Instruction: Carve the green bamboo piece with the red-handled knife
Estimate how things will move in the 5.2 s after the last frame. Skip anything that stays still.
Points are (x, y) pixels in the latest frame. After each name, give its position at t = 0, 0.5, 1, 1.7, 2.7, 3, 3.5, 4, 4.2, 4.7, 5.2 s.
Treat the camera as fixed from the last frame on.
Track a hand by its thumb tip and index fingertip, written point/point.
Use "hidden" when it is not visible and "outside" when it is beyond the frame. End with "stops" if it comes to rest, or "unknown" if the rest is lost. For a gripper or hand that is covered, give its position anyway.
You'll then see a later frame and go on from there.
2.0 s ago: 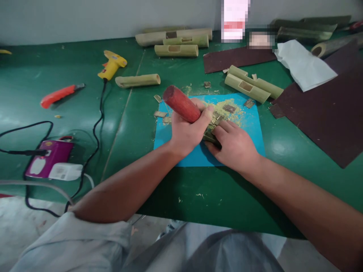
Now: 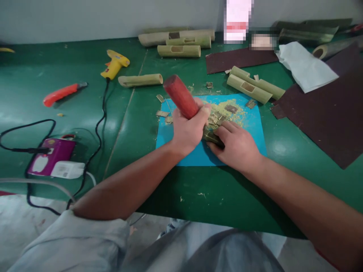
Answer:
red-handled carving knife: (185, 104) (192, 111) (189, 108) (192, 108) (189, 111) (193, 114) (189, 110) (191, 110) (194, 108) (190, 110) (188, 107)
left hand: (216, 106)/(204, 123) (218, 109)/(209, 125) (216, 106)/(209, 121) (211, 113)/(202, 125) (217, 109)/(207, 124) (218, 113)/(208, 125) (211, 114)/(203, 126) (217, 110)/(206, 124) (216, 116)/(205, 128) (217, 108)/(206, 123) (216, 106)/(205, 124)

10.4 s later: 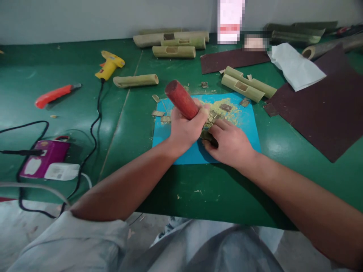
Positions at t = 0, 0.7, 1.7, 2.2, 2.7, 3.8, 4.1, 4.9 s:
red-handled carving knife: (186, 105) (188, 107) (180, 104) (186, 105) (187, 105) (186, 105) (194, 107) (185, 107)
left hand: (210, 107)/(201, 121) (211, 108)/(202, 122) (208, 106)/(197, 121) (208, 111)/(199, 122) (209, 105)/(200, 119) (208, 107)/(201, 121) (207, 115)/(196, 124) (207, 108)/(200, 122)

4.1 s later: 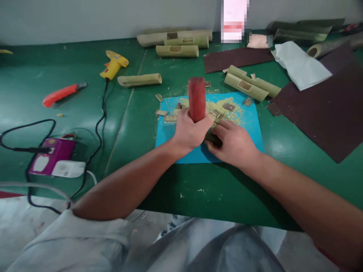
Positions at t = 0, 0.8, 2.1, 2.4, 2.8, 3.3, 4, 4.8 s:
red-handled carving knife: (197, 106) (188, 106) (164, 100) (180, 105) (201, 111) (119, 71) (186, 113) (185, 115)
green bamboo piece: (210, 137) (208, 136) (217, 108) (209, 116) (203, 153) (198, 127) (207, 138) (207, 139)
left hand: (209, 114)/(199, 123) (210, 107)/(203, 121) (187, 92)/(192, 103) (204, 102)/(197, 123) (221, 117)/(219, 124) (151, 56)/(164, 89) (208, 111)/(201, 123) (206, 115)/(202, 124)
right hand: (210, 139)/(211, 140) (210, 139)/(211, 139) (219, 125)/(226, 120) (212, 133)/(220, 125) (219, 121)/(215, 109) (222, 123)/(232, 117) (211, 143)/(214, 140) (210, 144)/(213, 143)

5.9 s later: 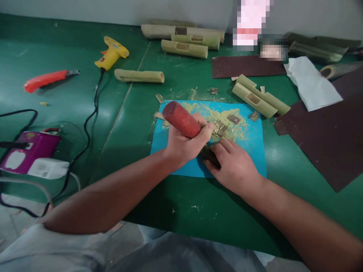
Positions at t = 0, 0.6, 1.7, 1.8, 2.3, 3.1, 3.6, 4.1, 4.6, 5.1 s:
red-handled carving knife: (187, 125) (187, 126) (183, 123) (185, 123) (190, 124) (190, 120) (195, 115) (193, 120) (201, 122) (189, 114)
left hand: (212, 125)/(205, 138) (212, 127)/(204, 140) (213, 124)/(206, 137) (214, 124)/(207, 137) (215, 127)/(208, 139) (218, 122)/(211, 136) (213, 130)/(202, 140) (217, 123)/(211, 136) (215, 127)/(201, 139) (220, 118)/(208, 133)

